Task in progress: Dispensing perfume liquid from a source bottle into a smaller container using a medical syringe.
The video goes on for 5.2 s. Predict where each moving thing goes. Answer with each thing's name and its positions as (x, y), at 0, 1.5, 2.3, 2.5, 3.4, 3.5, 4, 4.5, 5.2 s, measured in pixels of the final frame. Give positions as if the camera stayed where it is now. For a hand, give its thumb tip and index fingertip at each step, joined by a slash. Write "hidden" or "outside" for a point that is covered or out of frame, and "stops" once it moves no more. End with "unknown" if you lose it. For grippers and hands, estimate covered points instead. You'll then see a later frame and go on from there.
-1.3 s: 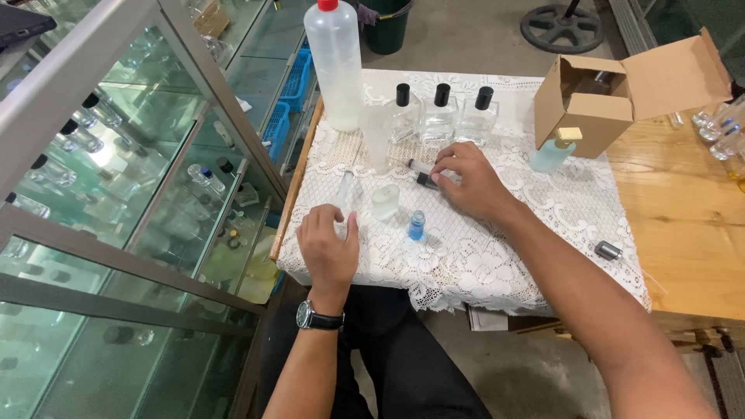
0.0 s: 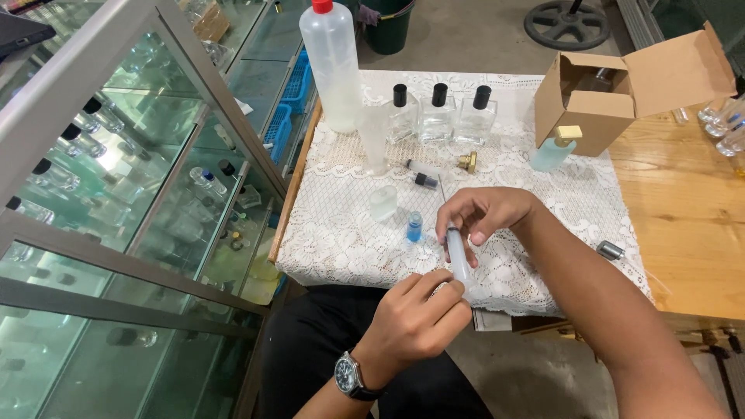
clear syringe with long needle: (458, 254) (479, 164) (451, 159) (448, 159) (454, 153) (454, 153) (450, 153) (448, 155) (464, 148)
small vial of blue perfume: (414, 228) (405, 235) (401, 238) stops
left hand: (463, 288)/(451, 316) (403, 247)/(396, 235) (412, 245)/(396, 235) stops
right hand: (474, 244)/(441, 245) (477, 154)/(452, 210) (438, 167)/(429, 165) (439, 161)/(437, 140) (463, 135)/(476, 126) (464, 135)/(472, 126) (457, 143)/(463, 113) (453, 146)/(467, 108) (474, 129)/(477, 121)

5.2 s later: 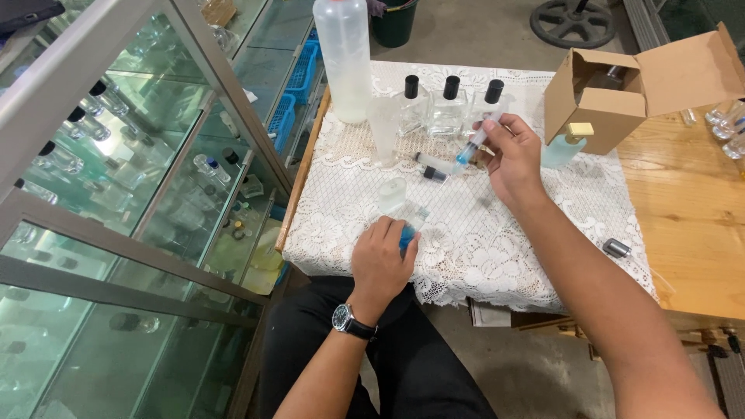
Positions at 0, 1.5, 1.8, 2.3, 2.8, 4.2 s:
clear syringe with long needle: (476, 142) (449, 184) (444, 181) stops
black spray cap: (434, 175) (434, 175) (434, 170) (430, 167) (438, 150) (430, 212)
right hand: (487, 124)/(490, 116) (457, 145)/(458, 164) (451, 164)/(443, 159) (442, 170)/(436, 166) (449, 154)/(448, 149) (423, 194)/(441, 223)

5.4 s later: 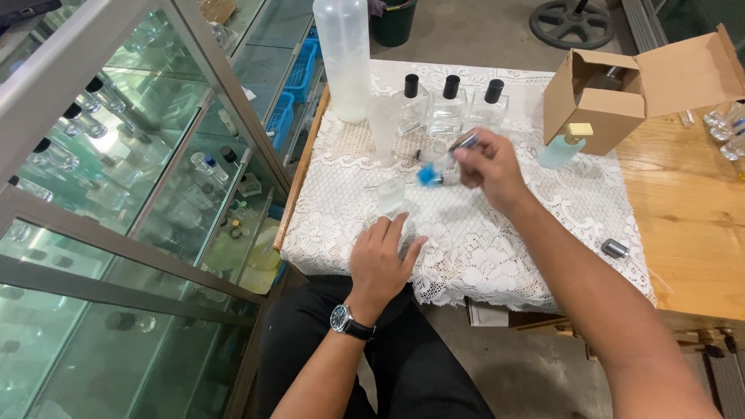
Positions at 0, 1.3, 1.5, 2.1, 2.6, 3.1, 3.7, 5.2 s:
clear syringe with long needle: (447, 179) (447, 177) (448, 179) (477, 152) (446, 184) (444, 195) (440, 200) (436, 205)
small vial of blue perfume: (435, 170) (499, 143) stops
black spray cap: (464, 143) (510, 121) stops
small frosted glass bottle: (391, 194) (391, 194) (391, 198) (337, 206) (337, 210) (346, 215) (358, 219) (363, 222)
left hand: (428, 238)/(407, 216) (390, 207)/(361, 183) (406, 210)/(382, 184) (352, 196)/(341, 190) (338, 213)/(338, 197) (341, 223)/(345, 202) (348, 226)/(359, 205) (354, 224)/(365, 206)
right hand: (457, 152)/(454, 151) (450, 177)/(446, 170) (451, 187)/(447, 175) (488, 150)/(469, 135) (463, 186)/(442, 176) (456, 195)/(436, 189) (477, 174)/(438, 196) (472, 199)/(447, 201)

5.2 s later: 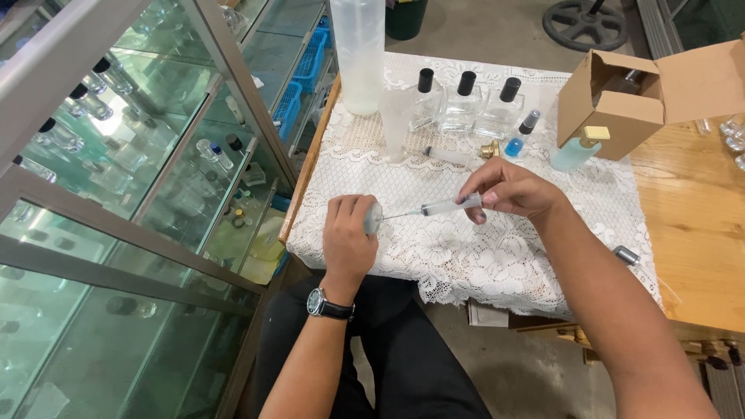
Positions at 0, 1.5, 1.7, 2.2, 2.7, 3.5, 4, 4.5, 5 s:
clear syringe with long needle: (449, 205) (459, 200) (459, 199) (465, 172) (462, 173) (464, 175) (457, 173) (449, 180) (463, 183)
right hand: (485, 200)/(459, 201) (518, 193)/(457, 196) (519, 194)/(454, 196) (520, 132)/(463, 157) (507, 137)/(467, 158) (503, 156)/(466, 164) (524, 134)/(442, 171) (496, 170)/(452, 165) (509, 164)/(465, 172)

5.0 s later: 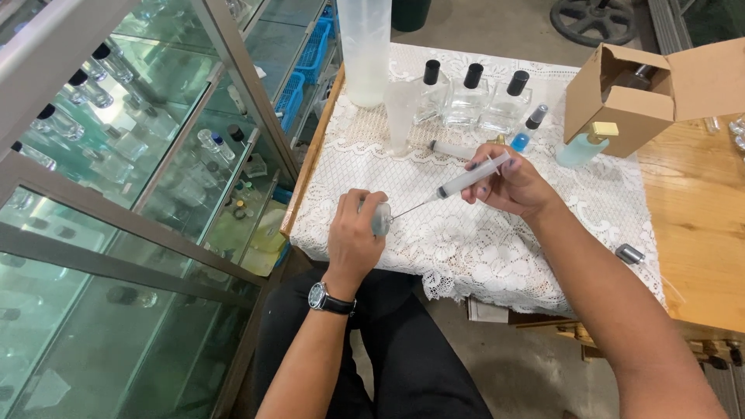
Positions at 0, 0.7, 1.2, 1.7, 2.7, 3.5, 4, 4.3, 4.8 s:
clear syringe with long needle: (468, 178) (483, 175) (468, 179) (461, 183) (470, 177) (481, 172) (483, 169) (479, 166) (469, 174)
left hand: (377, 218)/(385, 202) (381, 218)/(389, 206) (383, 220)/(388, 206) (383, 222)/(387, 206) (399, 223)/(390, 206) stops
right hand: (516, 159)/(471, 167) (558, 145)/(483, 170) (523, 134)/(467, 166) (497, 157)/(468, 167) (526, 148)/(471, 167) (545, 141)/(479, 165) (557, 134)/(478, 164) (547, 119)/(476, 157) (516, 139)/(472, 156)

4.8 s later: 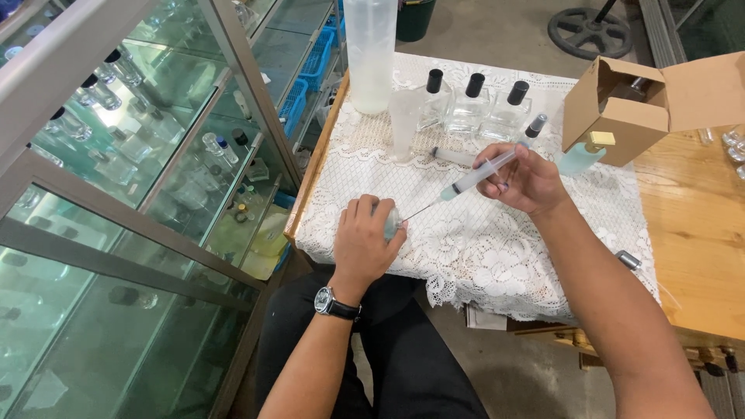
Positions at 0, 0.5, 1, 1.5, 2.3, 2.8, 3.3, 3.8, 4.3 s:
clear syringe with long needle: (471, 179) (467, 183) (462, 179) (479, 178) (490, 168) (466, 184) (472, 180) (464, 191) (465, 200)
right hand: (517, 146)/(474, 162) (501, 159)/(474, 168) (486, 160)/(467, 165) (518, 148)/(475, 172) (538, 133)/(477, 169) (491, 163)/(462, 182) (526, 148)/(462, 175) (503, 161)/(472, 190) (507, 183)/(466, 206)

